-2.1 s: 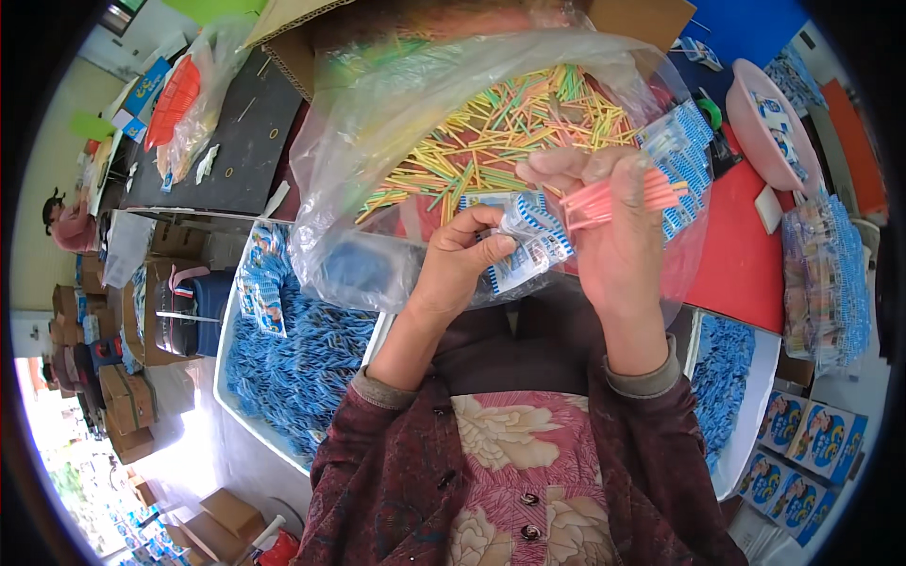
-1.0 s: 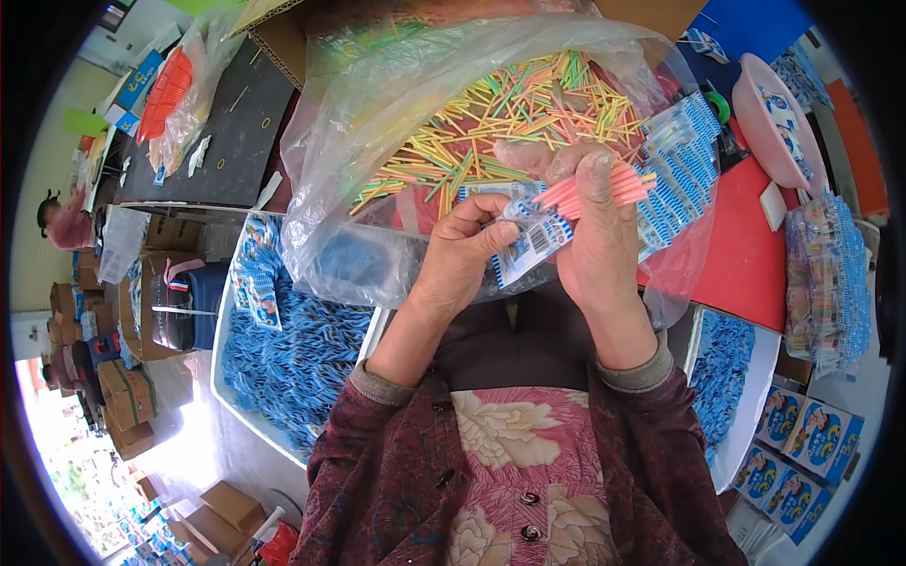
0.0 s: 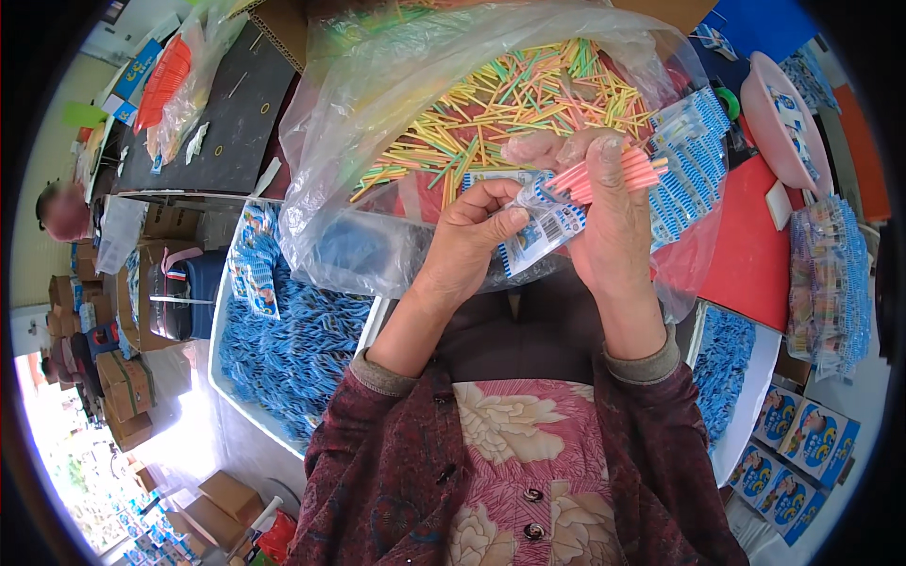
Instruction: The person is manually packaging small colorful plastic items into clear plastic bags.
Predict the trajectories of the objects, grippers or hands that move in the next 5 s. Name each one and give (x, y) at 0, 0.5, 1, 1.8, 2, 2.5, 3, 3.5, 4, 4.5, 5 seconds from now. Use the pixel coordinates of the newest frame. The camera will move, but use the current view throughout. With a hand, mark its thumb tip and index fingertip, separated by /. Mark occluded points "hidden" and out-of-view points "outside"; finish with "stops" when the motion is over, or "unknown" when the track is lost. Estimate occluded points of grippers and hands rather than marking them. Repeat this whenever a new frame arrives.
bundle of pink plastic sticks: (607, 175) (593, 178) (592, 170) (604, 175) (591, 175) (604, 182) (588, 185) (581, 184) (584, 191) (590, 207) (572, 218)
small blue-edged clear packet: (541, 226) (536, 225) (541, 228) (557, 209) (544, 210) (553, 221) (540, 219) (531, 231) (523, 230) (512, 223) (508, 223)
left hand: (523, 212)/(527, 190) (519, 210)/(520, 189) (524, 213)/(527, 192) (539, 207)/(524, 175) (523, 209)/(528, 187) (529, 213)/(536, 203) (520, 206)/(528, 191) (517, 208)/(521, 196) (515, 202)/(505, 195) (497, 190)/(488, 184) (501, 196)/(492, 191)
right hand: (611, 140)/(569, 162) (592, 146)/(549, 167) (599, 132)/(557, 159) (599, 140)/(560, 136) (584, 139)/(549, 140) (580, 159)/(558, 167) (555, 161)/(533, 174) (544, 168)/(521, 175) (578, 156)/(542, 166) (550, 193)/(546, 187) (535, 209)/(539, 191)

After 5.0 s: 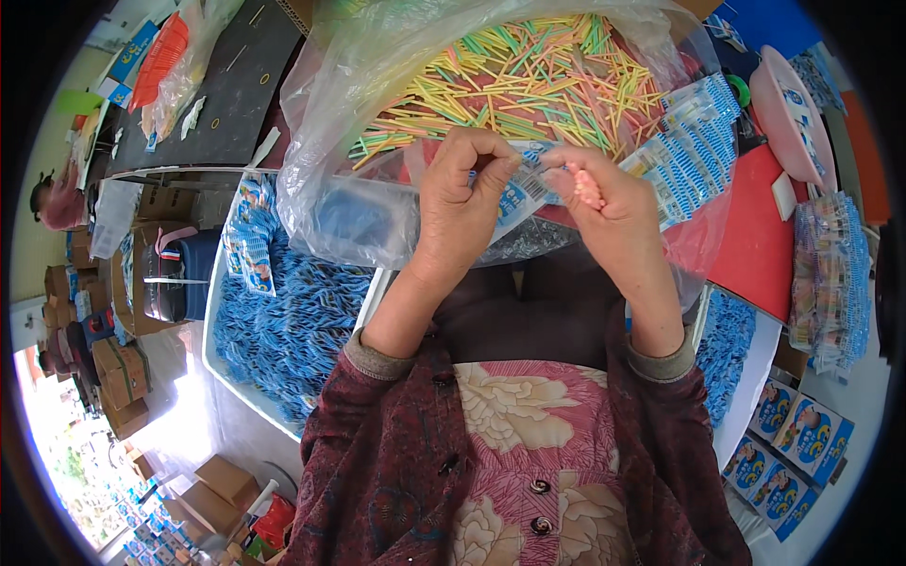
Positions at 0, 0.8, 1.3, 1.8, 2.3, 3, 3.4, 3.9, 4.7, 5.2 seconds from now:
bundle of pink plastic sticks: (587, 188) (582, 190) (575, 209) (688, 177) (654, 168) (593, 177) (590, 171) (602, 167) (587, 182) (618, 169)
small blue-edged clear packet: (521, 191) (520, 192) (521, 196) (538, 194) (546, 194) (519, 195) (509, 186) (515, 190) (509, 208) (558, 201)
left hand: (514, 164)/(505, 158) (522, 188)/(517, 176) (516, 190)/(512, 185) (522, 195)/(518, 190) (526, 191)/(525, 188) (518, 176)/(508, 180) (505, 175)/(496, 184) (507, 182)/(498, 193) (507, 188)/(496, 208) (537, 207)/(522, 178)
right hand: (550, 178)/(554, 159) (552, 182)/(559, 161) (547, 208)/(549, 185) (698, 134)/(645, 161) (658, 126)/(604, 142) (548, 181)/(545, 176) (544, 175)/(538, 163) (554, 169)/(545, 162) (552, 197)/(543, 188) (583, 169)/(572, 159)

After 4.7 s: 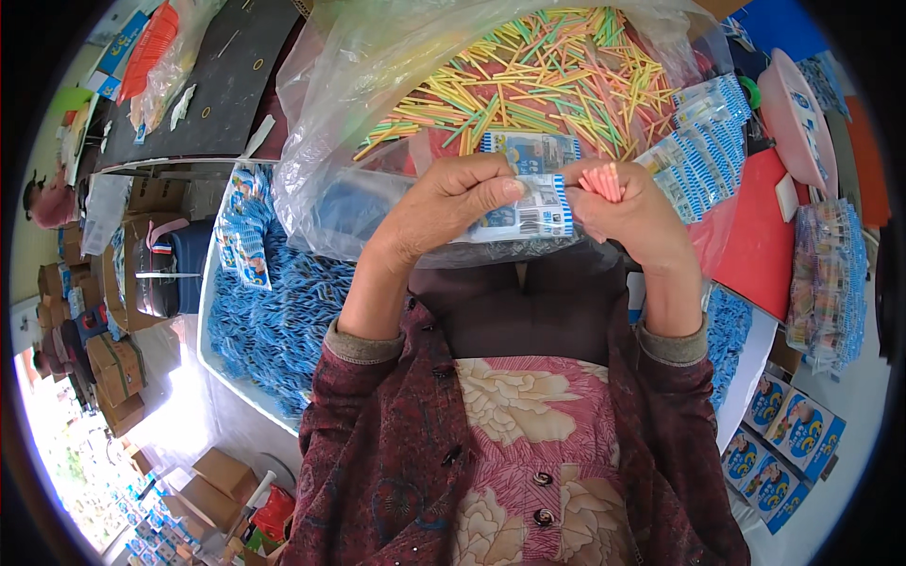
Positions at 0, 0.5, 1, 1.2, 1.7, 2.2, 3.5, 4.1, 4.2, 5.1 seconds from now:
bundle of pink plastic sticks: (602, 183) (631, 169) (608, 168) (623, 157) (606, 165) (581, 174) (616, 166) (543, 195) (556, 200) (638, 200)
small blue-edged clear packet: (521, 208) (571, 202) (559, 199) (565, 185) (552, 191) (524, 199) (547, 196) (549, 191) (561, 193) (649, 205)
left hand: (521, 188)/(507, 207) (552, 209)/(539, 179) (541, 194)/(525, 182) (542, 193)/(528, 174) (525, 177)/(512, 170) (500, 172)/(489, 170) (529, 169)/(525, 172) (530, 158)/(526, 153) (539, 160)/(533, 139) (638, 208)/(646, 130)
right hand: (565, 197)/(556, 187) (595, 167)/(584, 157) (577, 176)/(558, 166) (591, 163)/(577, 165) (586, 171)/(568, 178) (561, 165)/(574, 181) (590, 128)/(541, 129) (568, 157)/(561, 118) (578, 159)/(570, 119) (728, 183)/(743, 169)

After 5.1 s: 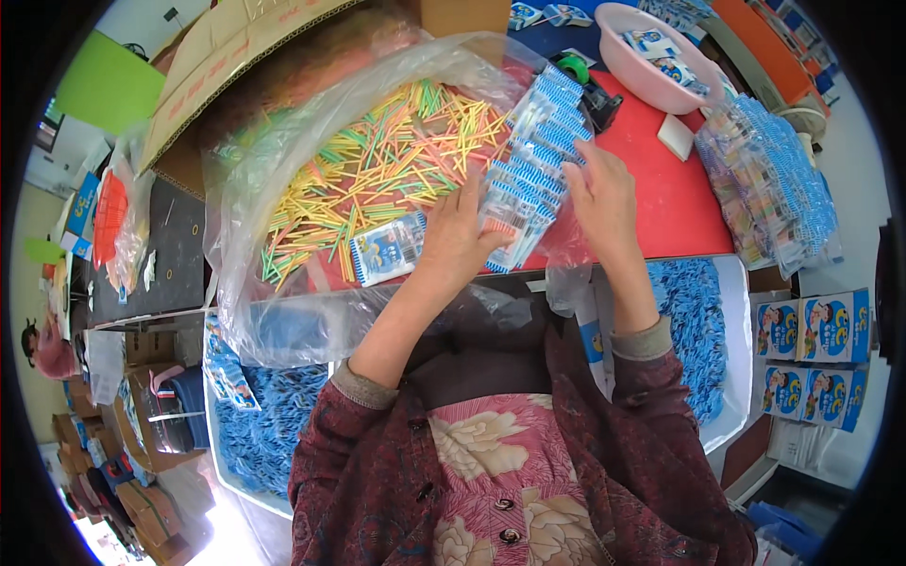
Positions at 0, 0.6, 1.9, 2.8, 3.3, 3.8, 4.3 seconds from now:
stack of filled blue packets: (528, 191) (520, 201) (526, 201) (654, 332) (696, 337) (654, 320) (644, 306)
left hand: (504, 236)/(476, 169) (508, 243)/(480, 165) (497, 255)/(486, 195) (593, 358)/(616, 304) (637, 359)/(664, 304) (590, 340)/(607, 316) (594, 343)/(610, 326)
right hand: (571, 168)/(580, 145) (546, 174)/(548, 167) (505, 247)/(533, 188) (602, 361)/(625, 319) (666, 353)/(687, 329) (638, 344)/(651, 318) (626, 333)/(639, 305)

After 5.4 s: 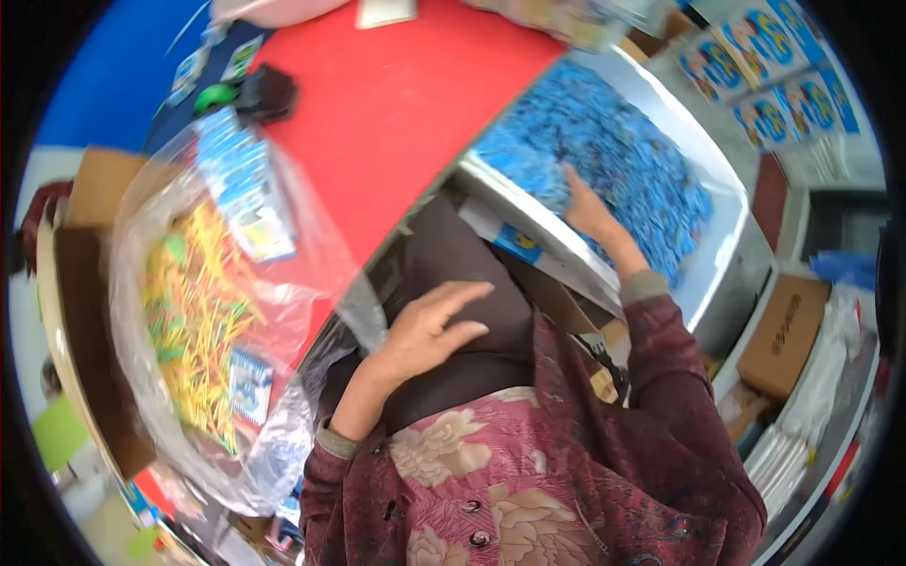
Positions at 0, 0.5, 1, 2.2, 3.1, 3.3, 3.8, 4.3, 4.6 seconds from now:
stack of filled blue packets: (248, 191) (248, 191) (259, 185) (246, 169) (237, 166) (241, 153) (242, 156) (246, 167) (249, 179)
left hand: (477, 326)/(485, 290) (267, 253)/(225, 223) (293, 224)/(222, 190) (279, 202)/(218, 160) (268, 198)/(226, 159) (262, 192)/(217, 153) (262, 196)/(229, 141) (274, 205)/(232, 154) (279, 219)/(240, 158)
right hand: (567, 202)/(566, 163) (326, 174)/(303, 156) (261, 150)/(274, 140) (260, 193)/(260, 123) (243, 195)/(245, 130) (245, 176)/(254, 127) (247, 186)/(251, 136) (259, 209)/(253, 131) (263, 227)/(244, 137)

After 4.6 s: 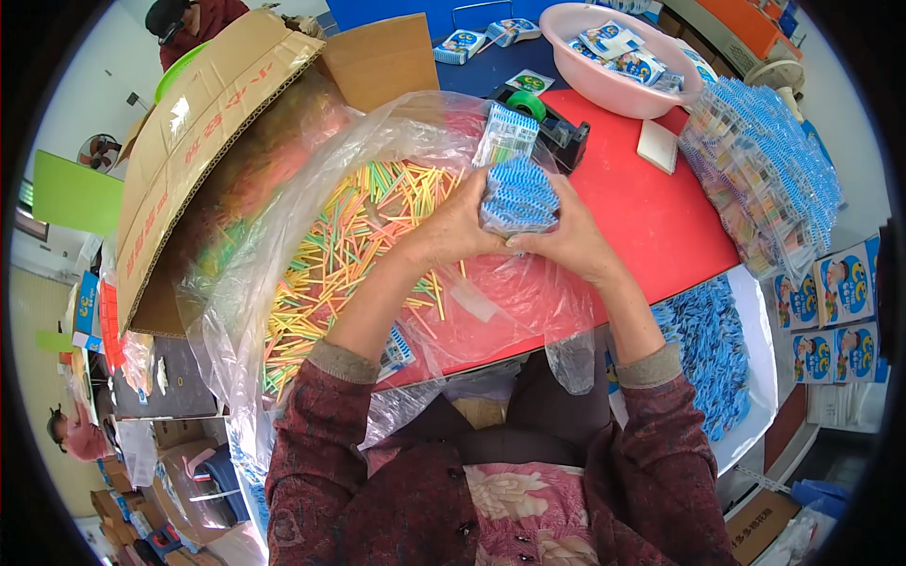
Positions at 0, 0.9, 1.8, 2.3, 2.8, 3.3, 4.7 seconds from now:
stack of filled blue packets: (518, 198) (543, 232) (690, 376) (658, 368) (666, 366) (658, 353) hidden
left hand: (519, 249)/(506, 170) (516, 285)/(534, 210) (624, 402)/(644, 357) (611, 414)/(632, 384) (602, 418)/(620, 390) (596, 420)/(612, 392) (599, 426)/(614, 396)
right hand: (507, 244)/(529, 162) (529, 291)/(570, 195) (682, 396)/(699, 362) (659, 392)/(662, 352) (665, 393)/(675, 355) (681, 360)/(666, 349) (698, 343)/(687, 330)

